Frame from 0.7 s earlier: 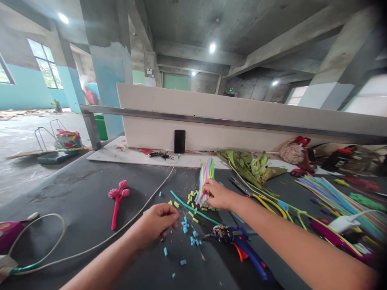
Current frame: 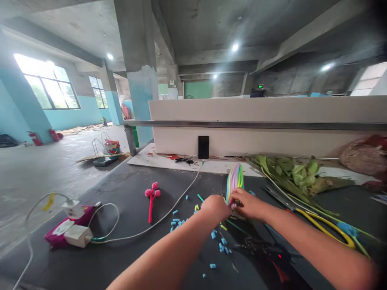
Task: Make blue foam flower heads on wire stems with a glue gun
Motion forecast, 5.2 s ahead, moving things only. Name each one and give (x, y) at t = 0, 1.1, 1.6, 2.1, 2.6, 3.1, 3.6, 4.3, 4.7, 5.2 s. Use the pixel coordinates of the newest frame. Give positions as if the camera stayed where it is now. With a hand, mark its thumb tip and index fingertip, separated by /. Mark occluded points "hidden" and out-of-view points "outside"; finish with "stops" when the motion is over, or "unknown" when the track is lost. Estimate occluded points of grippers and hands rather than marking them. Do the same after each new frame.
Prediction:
light blue pipe cleaner: hidden outside (210, 258) (208, 237) (209, 239) (203, 243) (208, 251) (216, 259) (212, 250) (205, 251)
right hand: (237, 207)/(231, 207) outside (189, 212)/(191, 223) (191, 211)/(192, 216) (192, 212)/(193, 217) (188, 213)/(190, 225) (192, 223)/(195, 231) (188, 237)/(192, 241) (193, 215)/(196, 226) (191, 213)/(191, 219)

